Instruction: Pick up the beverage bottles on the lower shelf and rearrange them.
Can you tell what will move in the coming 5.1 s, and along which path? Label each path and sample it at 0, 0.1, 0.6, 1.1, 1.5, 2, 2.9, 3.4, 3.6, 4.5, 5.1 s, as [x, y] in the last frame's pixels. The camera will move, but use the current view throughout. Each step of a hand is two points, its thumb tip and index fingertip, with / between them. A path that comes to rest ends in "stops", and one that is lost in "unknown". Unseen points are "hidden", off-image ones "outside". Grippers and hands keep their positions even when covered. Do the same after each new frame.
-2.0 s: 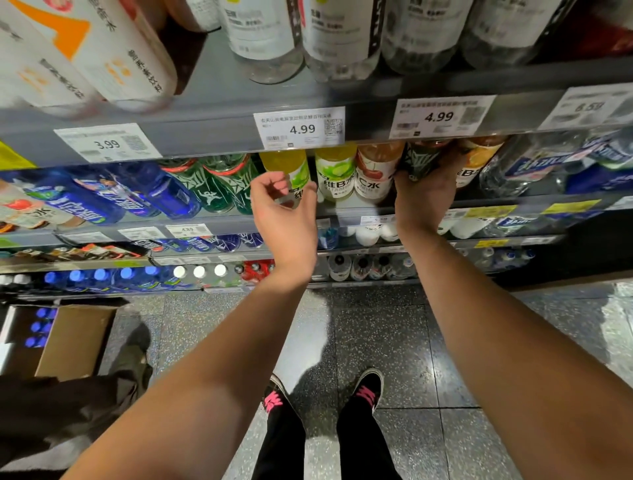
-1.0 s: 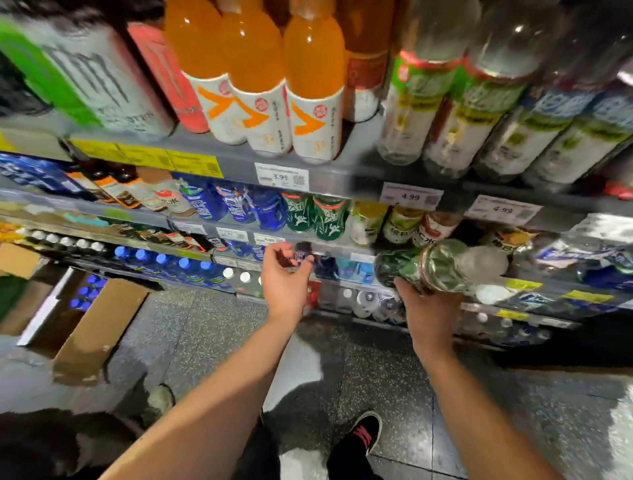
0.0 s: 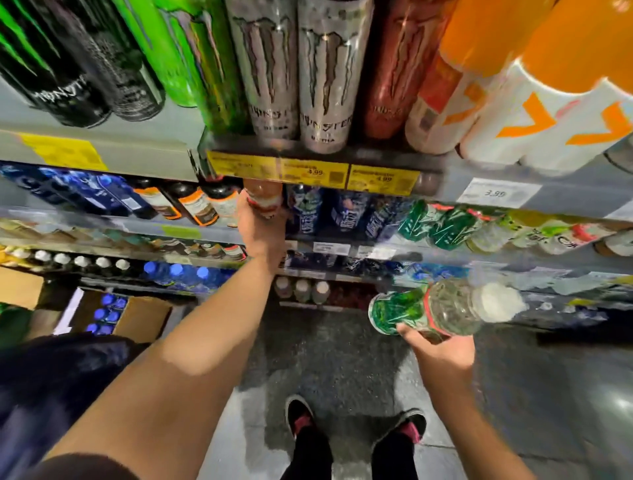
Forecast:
green-label clear bottle: [440, 309] [434, 305] [417, 277] [554, 305] outside outside outside [478, 298] [446, 296] [463, 303] [445, 292]
peach-colored vitamin C water bottle: [263, 196] [264, 198] [254, 221] [424, 275] [563, 279] [593, 239] [596, 246] stops
blue sports drink bottle: [388, 218] [388, 218] [388, 218] [388, 218] [388, 218] [388, 218] [388, 218] [388, 218] [382, 217] [388, 208] [355, 234]
left hand: [263, 200]/[259, 190] [282, 210]/[259, 196] [286, 225]/[248, 210] [477, 299]/[437, 281] [632, 297]/[582, 289] outside/[607, 236] [581, 280]/[576, 275] [380, 251]/[361, 243] [390, 238]/[370, 223] [411, 216]/[381, 206] [383, 253]/[345, 232]
right hand: [401, 328]/[420, 315] [396, 324]/[417, 309] [381, 300]/[396, 288] [503, 322]/[523, 300] outside outside outside [446, 325]/[463, 301] [409, 317]/[433, 296] [432, 328]/[445, 307] [412, 318]/[420, 302]

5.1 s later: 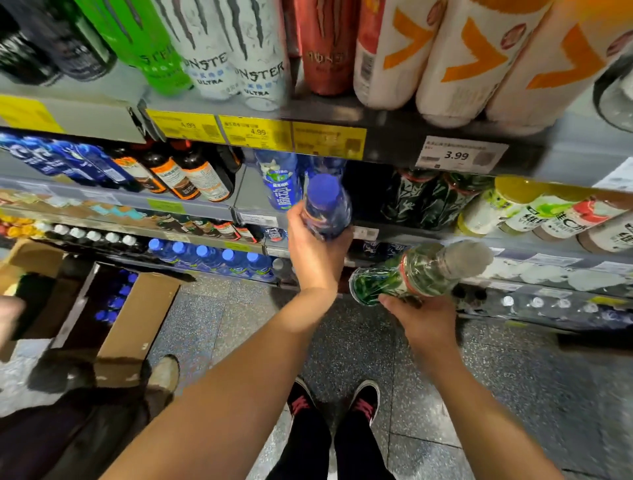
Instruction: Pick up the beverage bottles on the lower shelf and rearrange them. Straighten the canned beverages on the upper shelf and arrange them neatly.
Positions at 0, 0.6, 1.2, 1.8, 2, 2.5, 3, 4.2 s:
green-label clear bottle: [417, 272] [345, 261] [361, 221] [375, 185] [368, 186] [362, 188] [363, 189] [366, 194]
blue sports drink bottle: [325, 208] [213, 179] [237, 170] [241, 178] stops
blue sports drink bottle with peach label: [324, 166] [324, 166] [324, 166] [326, 179] [329, 177] [321, 183] [322, 185] hidden
left hand: [353, 228]/[311, 204] [243, 189]/[201, 188] [261, 179]/[224, 172] [336, 195]/[310, 175] [340, 189]/[303, 161] [317, 192]/[318, 186] [321, 200]/[313, 183] [539, 192]/[493, 181]
right hand: [381, 298]/[390, 282] [314, 287]/[334, 264] unknown

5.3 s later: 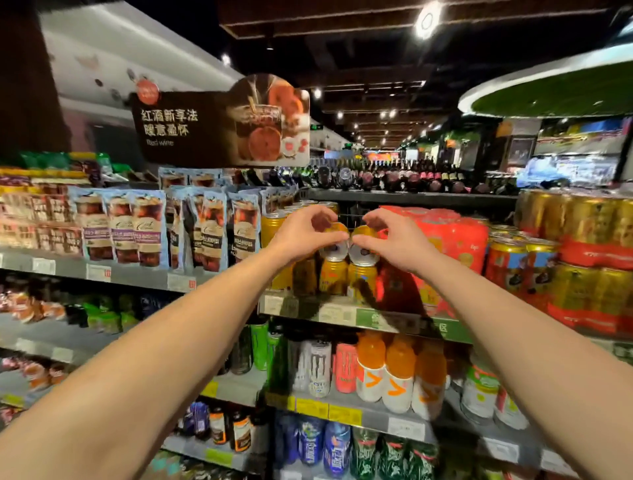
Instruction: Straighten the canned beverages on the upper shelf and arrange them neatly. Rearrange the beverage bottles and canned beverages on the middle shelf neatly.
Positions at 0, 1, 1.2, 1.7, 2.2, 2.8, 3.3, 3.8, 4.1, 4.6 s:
gold Red Bull can: [334, 244] [337, 248] [336, 245] [335, 232] [334, 238] stops
gold Red Bull can: [364, 247] [365, 246] [365, 241] [364, 233] [362, 239] [364, 244] stops
left hand: [348, 234]/[337, 222] [355, 232]/[332, 230] [351, 231]/[335, 228] [345, 235]/[332, 211] [344, 245]/[332, 217] [347, 248]/[335, 222] [342, 242]/[333, 221] [343, 251]/[328, 247] [323, 345]/[313, 342] [327, 376]/[313, 372]
right hand: [352, 240]/[362, 224] [347, 238]/[361, 229] [347, 238]/[361, 221] [354, 236]/[353, 211] [354, 246]/[354, 214] [353, 251]/[359, 218] [352, 251]/[360, 218] [353, 254]/[362, 233] [359, 335]/[363, 327] [334, 385]/[353, 367]

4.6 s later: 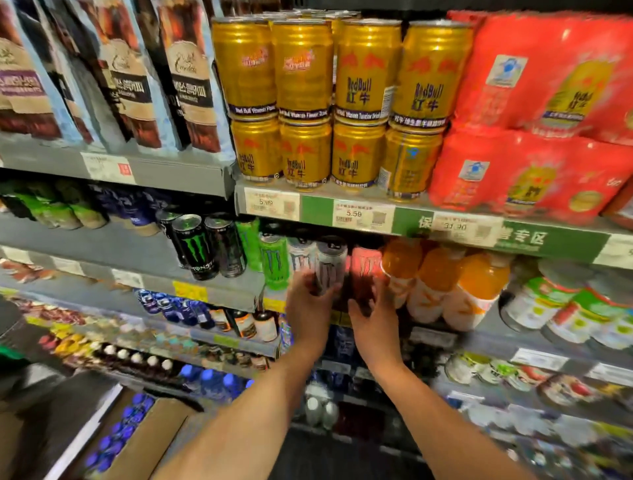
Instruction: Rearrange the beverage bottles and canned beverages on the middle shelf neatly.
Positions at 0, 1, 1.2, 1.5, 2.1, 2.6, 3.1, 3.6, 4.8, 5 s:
left hand: [340, 285]/[322, 281] [352, 294]/[341, 292] [394, 301]/[378, 287] [410, 293]/[382, 279] [407, 295]/[378, 268] [404, 300]/[387, 266] [404, 308]/[387, 276] [426, 292]/[397, 266] [414, 303]/[386, 271] [413, 302]/[388, 271]
right hand: [349, 298]/[374, 274] [379, 302]/[386, 290] [441, 313]/[456, 306] [459, 311]/[490, 297] [449, 304]/[478, 286] [453, 306]/[482, 288] [460, 307]/[489, 288] [461, 308]/[489, 288] [458, 309]/[491, 293] [455, 308]/[488, 291]

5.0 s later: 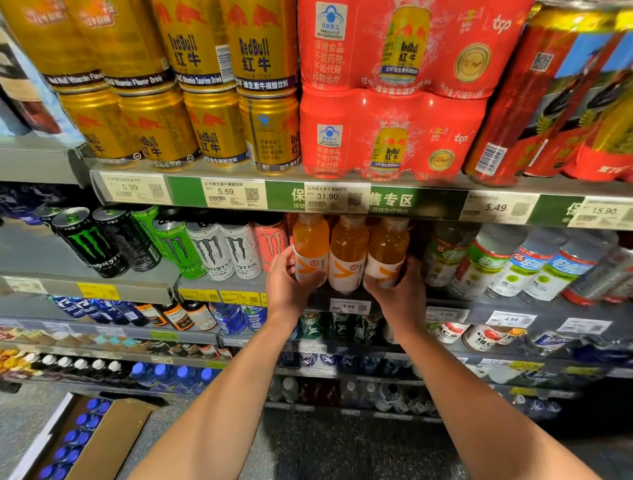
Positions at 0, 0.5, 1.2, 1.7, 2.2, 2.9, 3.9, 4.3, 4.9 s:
left hand: [326, 276]/[302, 247] [331, 286]/[308, 265] [458, 275]/[416, 248] [458, 278]/[435, 253] [488, 301]/[481, 288] [621, 293]/[580, 270] [609, 288]/[582, 259] outside outside
right hand: [365, 277]/[397, 257] [383, 281]/[408, 264] [479, 300]/[489, 275] [469, 306]/[485, 275] [543, 292]/[574, 274] outside outside outside outside

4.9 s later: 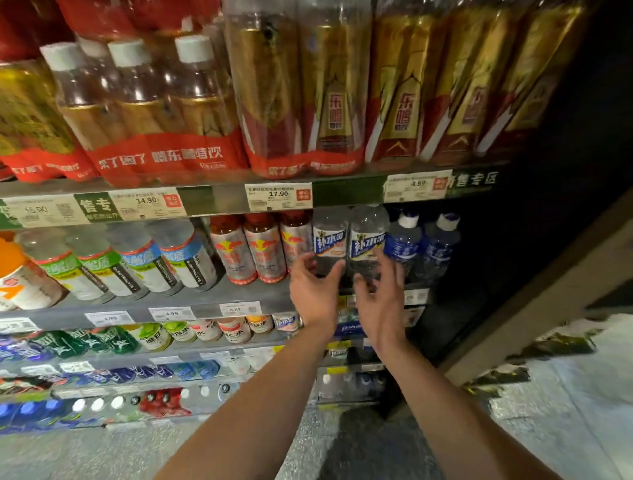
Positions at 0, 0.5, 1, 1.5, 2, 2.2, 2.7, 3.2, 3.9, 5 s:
peach-colored vitamin C water bottle: [235, 331] [235, 331] [235, 331] [235, 331] [235, 331] [235, 331] [235, 331] [235, 331] [235, 331] [231, 314]
left hand: [342, 259]/[316, 256] [344, 260]/[316, 254] [346, 258]/[319, 253] [404, 270]/[390, 266] [402, 267]/[395, 267] [402, 269]/[394, 272] [318, 358]/[295, 360] [273, 362]/[259, 358] [294, 327]/[279, 324] [244, 330]/[224, 322]
right hand: [359, 274]/[375, 248] [357, 285]/[366, 252] [353, 288]/[367, 249] [422, 284]/[452, 259] [421, 272]/[454, 249] [422, 277]/[454, 252] [352, 337]/[370, 312] [302, 360]/[314, 344] [299, 341]/[315, 318] [253, 339]/[268, 320]

